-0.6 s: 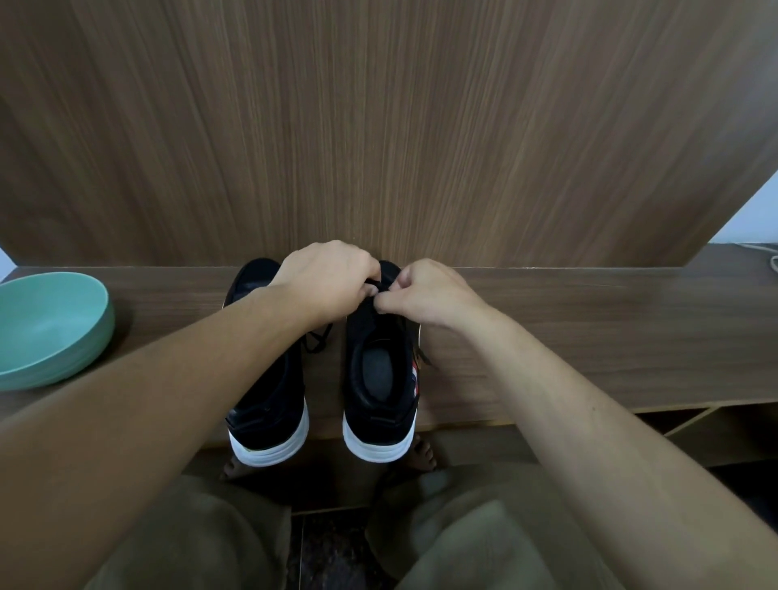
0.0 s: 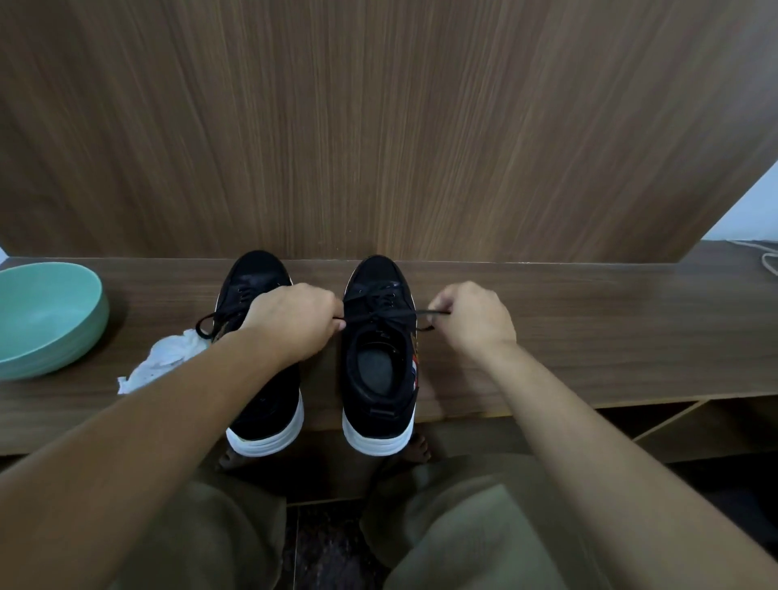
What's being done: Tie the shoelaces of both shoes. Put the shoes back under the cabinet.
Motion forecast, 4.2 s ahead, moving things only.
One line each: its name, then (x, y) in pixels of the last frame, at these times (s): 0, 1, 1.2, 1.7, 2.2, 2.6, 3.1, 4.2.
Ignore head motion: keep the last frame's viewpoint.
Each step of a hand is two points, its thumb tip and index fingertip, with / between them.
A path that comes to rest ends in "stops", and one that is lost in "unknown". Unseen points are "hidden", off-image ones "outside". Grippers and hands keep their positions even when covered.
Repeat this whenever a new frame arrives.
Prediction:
black sneaker with white sole (left foot): (260, 355) (260, 355) (260, 355) (260, 355) (248, 349) (258, 352) (255, 341) (249, 326)
black sneaker with white sole (right foot): (378, 350) (378, 352) (378, 353) (379, 355) (378, 348) (343, 346) (341, 339) (341, 333)
left hand: (345, 316)/(338, 325) (343, 321)/(325, 330) (338, 320)/(326, 331) (333, 342)/(324, 334) (274, 411)/(248, 379) (286, 404)/(262, 401) (291, 405)/(266, 398) (270, 464)/(249, 459)
right hand: (441, 316)/(430, 316) (441, 330)/(435, 322) (465, 370)/(464, 376) (436, 367)/(427, 346) (349, 413)/(378, 378) (328, 409)/(341, 394) (319, 400)/(341, 379) (338, 464)/(334, 448)

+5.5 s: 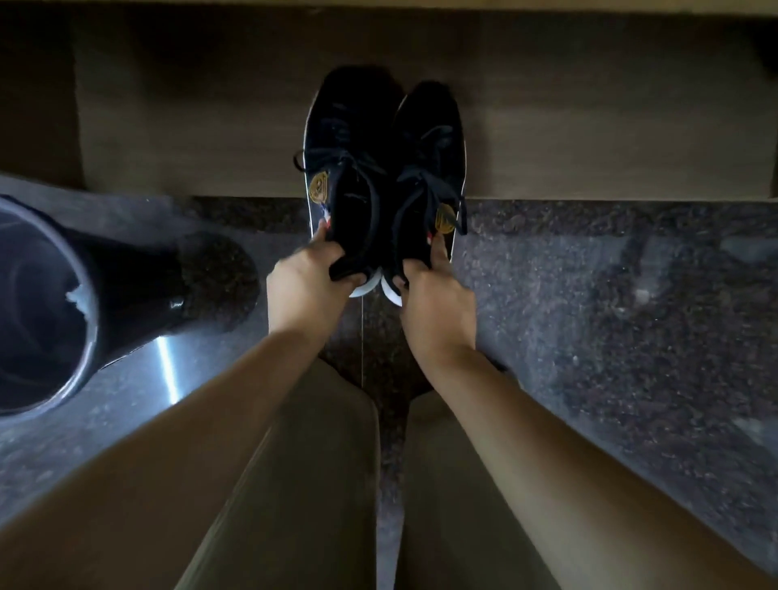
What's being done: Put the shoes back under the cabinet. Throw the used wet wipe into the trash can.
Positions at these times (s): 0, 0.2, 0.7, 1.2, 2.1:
black sneaker with white sole (left foot): (349, 176) (346, 118) (340, 118) (277, 107) outside
black sneaker with white sole (right foot): (427, 185) (423, 122) (410, 118) (358, 107) outside
left hand: (360, 270)/(345, 260) (368, 217)/(348, 212) (351, 208)/(346, 150) outside outside
right hand: (416, 274)/(408, 267) (412, 212)/(409, 208) (398, 195)/(404, 137) outside outside

